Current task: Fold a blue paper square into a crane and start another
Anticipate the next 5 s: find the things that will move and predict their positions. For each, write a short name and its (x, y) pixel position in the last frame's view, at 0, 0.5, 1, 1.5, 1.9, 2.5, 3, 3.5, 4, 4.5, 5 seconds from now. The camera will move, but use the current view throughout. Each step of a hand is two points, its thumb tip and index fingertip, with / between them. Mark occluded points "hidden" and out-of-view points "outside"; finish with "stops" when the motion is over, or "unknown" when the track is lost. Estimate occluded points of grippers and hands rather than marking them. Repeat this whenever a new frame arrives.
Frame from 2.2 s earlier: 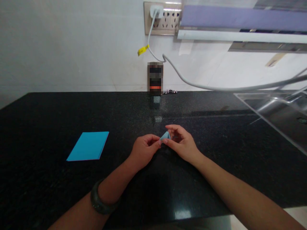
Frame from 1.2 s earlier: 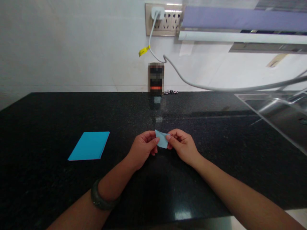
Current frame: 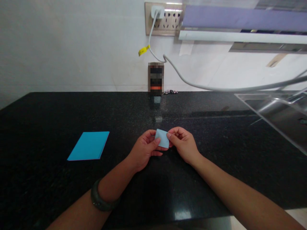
folded light blue paper: (162, 139) (161, 140) (164, 143) (164, 142) (163, 139) (164, 143) (164, 152) (161, 143) (165, 141) stops
left hand: (163, 139)/(161, 135) (160, 137)/(164, 134) (162, 137)/(165, 135) (168, 146)/(167, 137) (162, 137)/(161, 138) (162, 137)/(163, 142) (167, 144)/(168, 141) (164, 143)/(162, 137) (159, 133)/(164, 139) (165, 139)/(168, 143) (166, 140)/(168, 142)
right hand: (167, 134)/(169, 136) (167, 137)/(161, 131) (167, 137)/(164, 136) (166, 136)/(167, 135) (166, 135)/(165, 132) (166, 134)/(165, 140) (163, 147)/(164, 141) (164, 139)/(162, 139) (164, 138)/(166, 140) (163, 140)/(165, 138) (165, 135)/(163, 139)

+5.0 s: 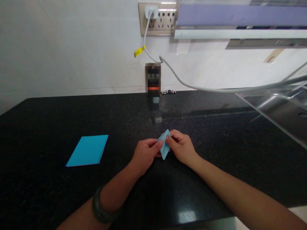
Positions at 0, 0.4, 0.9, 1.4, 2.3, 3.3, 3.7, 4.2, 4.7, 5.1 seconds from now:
folded light blue paper: (165, 144) (164, 144) (164, 145) (162, 142) (159, 140) (161, 142) (161, 143) (161, 145) (160, 149) (160, 151)
left hand: (166, 141)/(168, 144) (164, 141)/(167, 146) (164, 142)/(165, 142) (159, 140)/(160, 137) (159, 137)/(159, 136) (162, 140)/(161, 139) (163, 142)/(162, 140) (161, 140)/(162, 140) (160, 140)/(160, 141) (160, 140)/(159, 146)
right hand: (165, 136)/(163, 141) (164, 137)/(161, 140) (163, 138)/(162, 137) (161, 141)/(166, 147) (163, 136)/(165, 140) (161, 140)/(163, 141) (160, 141)/(162, 143) (160, 143)/(162, 144) (157, 147)/(160, 148) (159, 149)/(160, 149)

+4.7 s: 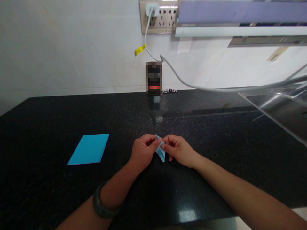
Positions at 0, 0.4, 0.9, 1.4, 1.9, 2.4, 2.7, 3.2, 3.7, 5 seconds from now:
folded light blue paper: (160, 149) (161, 150) (168, 147) (163, 138) (163, 144) (163, 145) (162, 145) (162, 146) (161, 147) (161, 145)
left hand: (161, 139)/(161, 141) (161, 140)/(159, 146) (164, 144)/(161, 146) (161, 139)/(158, 140) (165, 143)/(165, 148) (164, 142)/(166, 149) (165, 140)/(163, 138) (164, 139)/(161, 139) (163, 139)/(163, 144) (160, 138)/(160, 144)
right hand: (158, 147)/(161, 148) (160, 148)/(161, 149) (166, 141)/(167, 141) (163, 142)/(167, 139) (165, 140)/(165, 139) (166, 138)/(166, 140) (165, 139)/(164, 142) (164, 140)/(164, 142) (163, 142)/(165, 145) (160, 144)/(165, 148)

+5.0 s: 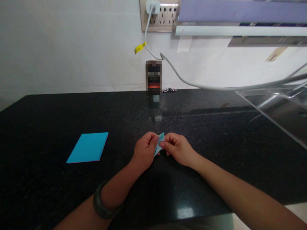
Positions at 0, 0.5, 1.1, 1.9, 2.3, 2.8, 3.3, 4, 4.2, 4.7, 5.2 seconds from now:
folded light blue paper: (160, 143) (159, 143) (160, 144) (161, 145) (162, 145) (162, 149) (162, 150) (162, 149) (162, 149) (164, 142) (162, 134)
left hand: (159, 136)/(159, 143) (159, 135)/(159, 142) (161, 137)/(161, 143) (164, 141)/(163, 145) (164, 142)/(163, 145) (165, 142)/(164, 147) (167, 145)/(164, 148) (165, 144)/(163, 147) (167, 145)/(165, 144) (168, 147)/(164, 137) (166, 141)/(156, 127)
right hand: (159, 143)/(164, 147) (160, 143)/(162, 147) (161, 140)/(163, 141) (164, 136)/(165, 138) (166, 134)/(165, 138) (160, 140)/(163, 141) (162, 139)/(163, 142) (167, 132)/(164, 141) (164, 137)/(168, 142) (167, 132)/(172, 138) (161, 140)/(164, 141)

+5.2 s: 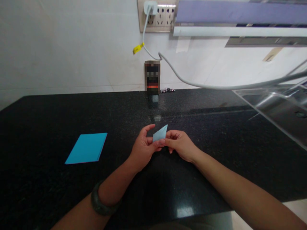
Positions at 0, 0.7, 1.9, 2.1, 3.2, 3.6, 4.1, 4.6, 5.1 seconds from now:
folded light blue paper: (160, 134) (163, 134) (165, 137) (164, 137) (158, 139) (153, 134) (158, 136) (158, 130) (156, 129)
left hand: (165, 141)/(155, 127) (164, 141)/(162, 146) (166, 143)/(163, 150) (164, 143)/(162, 149) (153, 130)/(152, 125) (157, 132)/(157, 134) (161, 138)/(162, 138) (157, 133)/(159, 132) (155, 132)/(159, 132)
right hand: (160, 140)/(163, 141) (161, 138)/(166, 142) (167, 127)/(173, 137) (172, 122)/(170, 128) (164, 140)/(156, 138) (157, 141)/(156, 133) (159, 138)/(159, 127) (165, 130)/(162, 126) (164, 132)/(158, 125)

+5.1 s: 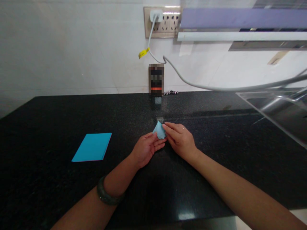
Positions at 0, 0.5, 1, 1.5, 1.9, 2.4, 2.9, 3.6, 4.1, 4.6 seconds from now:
folded light blue paper: (159, 130) (159, 130) (162, 131) (163, 129) (164, 121) (163, 123) (161, 127) (168, 127) stops
left hand: (158, 133)/(162, 133) (157, 132)/(162, 132) (162, 133)/(165, 134) (165, 137)/(166, 132) (166, 127)/(165, 123) (165, 130)/(166, 126) (161, 124)/(165, 125) (162, 122)/(165, 125) (164, 123)/(167, 129) (163, 122)/(164, 128)
right hand: (168, 133)/(161, 126) (167, 134)/(161, 128) (167, 132)/(166, 130) (166, 130)/(166, 131) (168, 126)/(165, 125) (167, 128)/(161, 129) (165, 130)/(162, 135) (166, 125)/(166, 126) (164, 126)/(166, 126) (162, 133)/(162, 126)

